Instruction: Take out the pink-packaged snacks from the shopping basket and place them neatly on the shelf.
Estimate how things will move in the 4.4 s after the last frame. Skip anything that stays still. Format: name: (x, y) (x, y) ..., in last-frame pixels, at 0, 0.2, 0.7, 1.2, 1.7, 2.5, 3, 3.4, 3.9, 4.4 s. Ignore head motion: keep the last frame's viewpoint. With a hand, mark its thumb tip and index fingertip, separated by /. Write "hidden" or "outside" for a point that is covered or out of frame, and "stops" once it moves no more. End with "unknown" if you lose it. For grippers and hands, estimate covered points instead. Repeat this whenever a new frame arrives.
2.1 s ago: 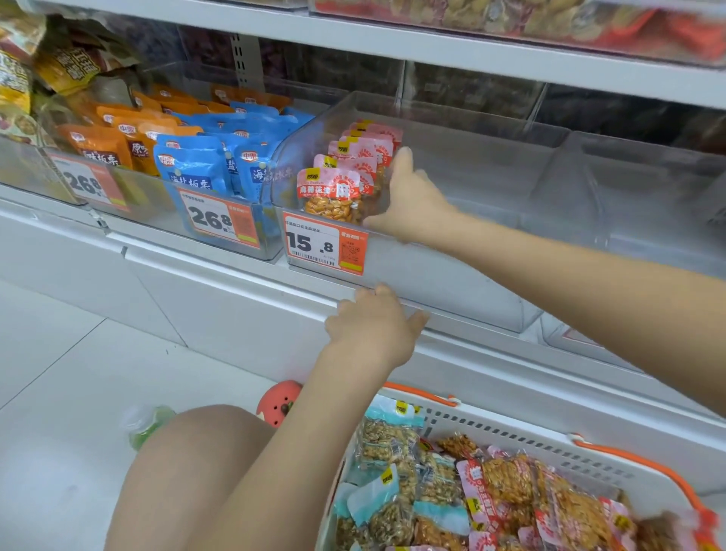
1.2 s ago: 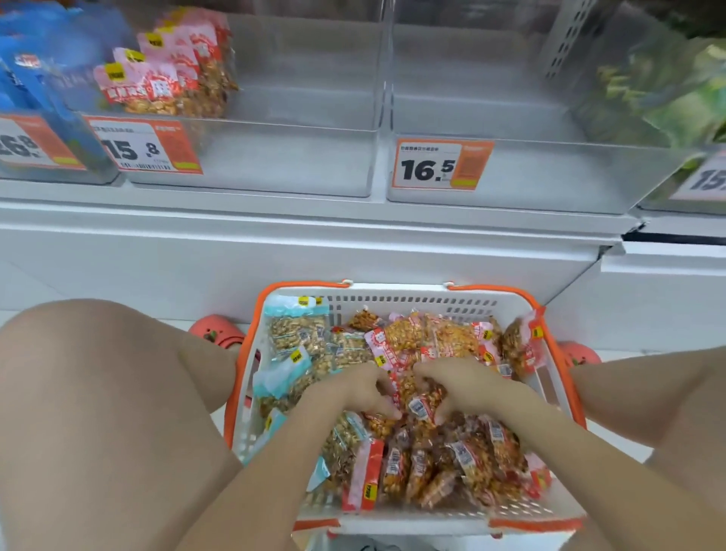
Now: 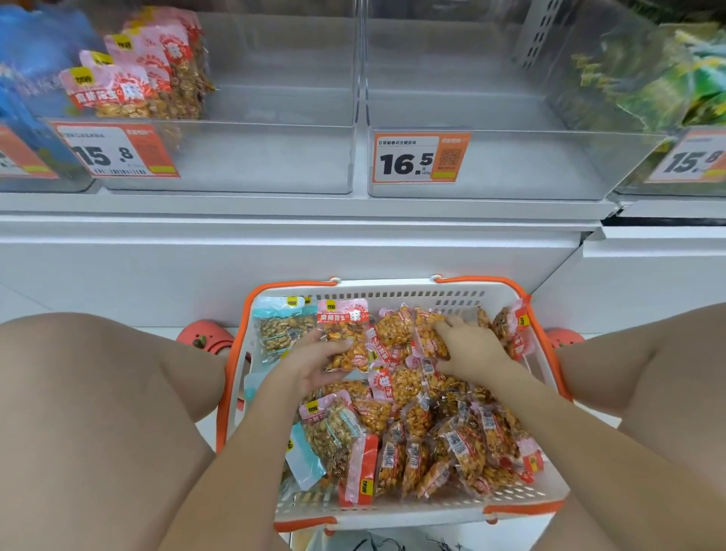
pink peanut snack packet: (344, 333) (341, 337) (362, 315) (309, 158) (90, 57) (112, 100) (88, 99) (90, 105) (73, 100) (73, 100)
left hand: (357, 346)/(333, 328) (351, 343)/(334, 330) (378, 321)/(369, 307) (326, 202)/(305, 173) (161, 151)/(151, 154) (189, 160)/(179, 164) (186, 152)/(173, 153) (187, 165)/(172, 174) (249, 219)/(242, 206) (359, 393)/(356, 368)
right hand: (435, 359)/(436, 323) (421, 334)/(415, 308) (395, 346)/(362, 310) (314, 186)/(309, 153) (98, 99)/(102, 64) (131, 145)/(138, 117) (85, 120)/(115, 116) (112, 120)/(133, 117) (222, 151)/(218, 136) (412, 377)/(407, 333)

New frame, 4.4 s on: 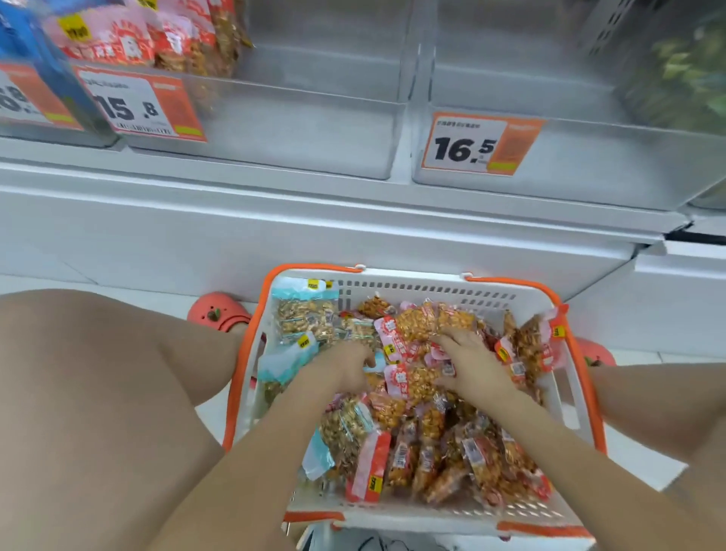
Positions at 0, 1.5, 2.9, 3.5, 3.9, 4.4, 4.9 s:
pair of pink peanut snack packets: hidden (398, 271) (433, 255) outside outside (268, 13) (267, 12)
left hand: (374, 387)/(372, 360) (369, 250)/(402, 259) (421, 302)/(409, 250) (227, 117)/(213, 39) (217, 96)/(218, 78) (218, 97)/(221, 89) (215, 94)/(220, 92)
right hand: (431, 377)/(429, 331) (400, 302)/(403, 243) (419, 293)/(414, 252) outside (252, 10)/outside (260, 40)/outside (255, 33)/outside

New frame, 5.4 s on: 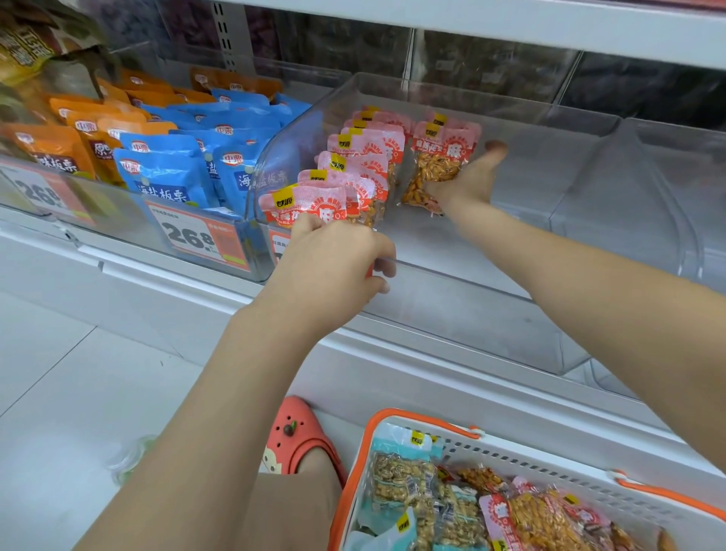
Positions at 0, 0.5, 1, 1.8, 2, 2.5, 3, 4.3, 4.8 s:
pink peanut snack packet: hidden hidden hidden outside outside outside outside (715, 516) (634, 516)
pink peanut snack packet: hidden hidden hidden outside outside outside (517, 488) (538, 461) (579, 499)
left hand: (389, 264)/(394, 260) (390, 271)/(397, 249) (466, 468)/(476, 432) outside outside outside (522, 439)/(516, 443) (543, 440)/(565, 443) outside/(618, 481)
right hand: (425, 177)/(479, 147) (424, 181)/(457, 169) (549, 491)/(538, 460) outside outside outside outside outside/(676, 467) (648, 513)/(634, 507)

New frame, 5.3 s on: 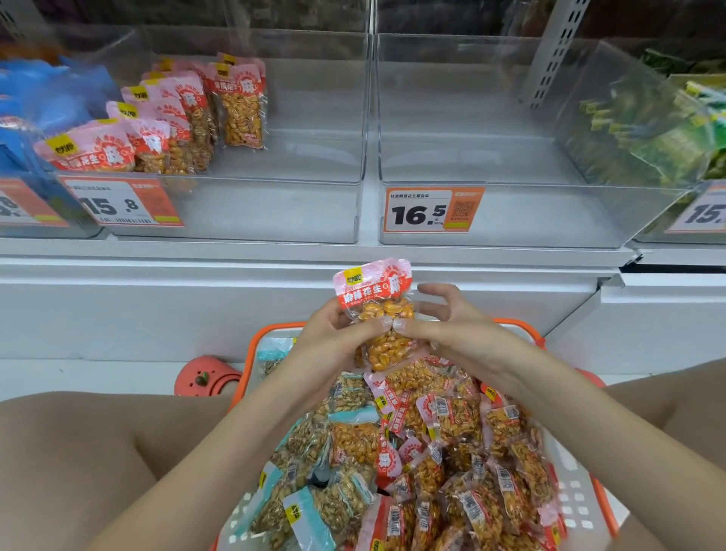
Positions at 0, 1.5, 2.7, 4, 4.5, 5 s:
pink peanut snack packet: (380, 312) (220, 113) (224, 127) stops
pink peanut snack packet: (374, 320) (234, 112) hidden hidden hidden hidden
pink peanut snack packet: (450, 417) hidden (438, 403) (425, 318) (385, 288) (384, 291)
pink peanut snack packet: hidden hidden hidden (352, 316) (362, 294) (381, 297)
left hand: (396, 326)/(382, 302) (214, 194)/(213, 176) (367, 415)/(365, 391) (361, 302)/(356, 294) (347, 270)/(385, 280) (390, 300)/(387, 276)
right hand: (388, 328)/(403, 290) (216, 132)/(242, 112) (418, 413)/(422, 376) (450, 312)/(457, 312) (405, 322)/(408, 310) (393, 296)/(422, 241)

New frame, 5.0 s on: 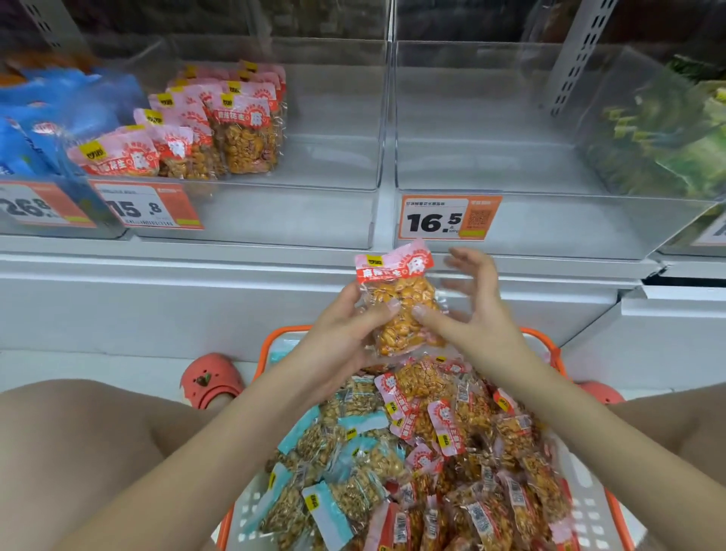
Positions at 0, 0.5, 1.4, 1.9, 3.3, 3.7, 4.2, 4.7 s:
pink peanut snack packet: (398, 299) (324, 156) (244, 147) stops
pink peanut snack packet: (395, 304) (326, 160) (247, 140) hidden hidden hidden hidden hidden
pink peanut snack packet: hidden hidden hidden hidden hidden (418, 390) (384, 411) (379, 412)
left hand: (404, 307)/(401, 283) (225, 152)/(233, 177) (226, 217)/(216, 234) (229, 224)/(222, 230) (424, 425)/(417, 431) (405, 383)/(418, 403) (397, 408)/(396, 414) (390, 444)/(364, 408)
right hand: (407, 304)/(437, 249) (293, 183)/(319, 145) (227, 168)/(263, 122) (242, 135)/(275, 85) (443, 432)/(465, 382) (418, 395)/(440, 366) (419, 418)/(424, 420) (471, 421)/(438, 387)

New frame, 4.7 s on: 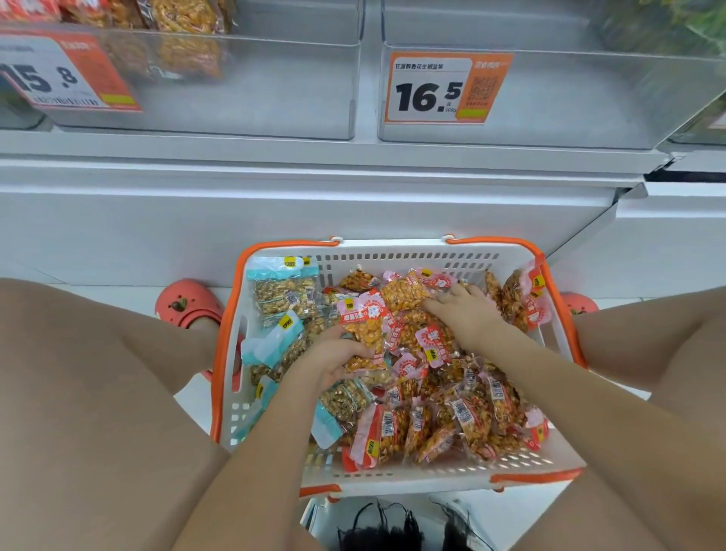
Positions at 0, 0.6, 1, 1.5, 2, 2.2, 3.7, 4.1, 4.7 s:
pink peanut snack packet: (364, 326) (347, 171) (345, 144) (323, 185) (349, 212) (357, 217) hidden outside outside
pink peanut snack packet: hidden (390, 185) (393, 171) (360, 201) (373, 218) (368, 220) hidden (156, 26) (154, 12)
left hand: (377, 354)/(350, 323) (374, 134)/(388, 164) (397, 208)/(379, 150) (369, 238)/(354, 177) (366, 267)/(374, 214) (369, 263)/(365, 209) (210, 152)/(178, 108) (219, 152)/(184, 102) (230, 165)/(199, 114)
right hand: (456, 330)/(424, 300) (392, 191)/(393, 167) (398, 177)/(395, 157) (366, 211)/(388, 169) (354, 239)/(352, 200) (355, 241)/(353, 203) unknown

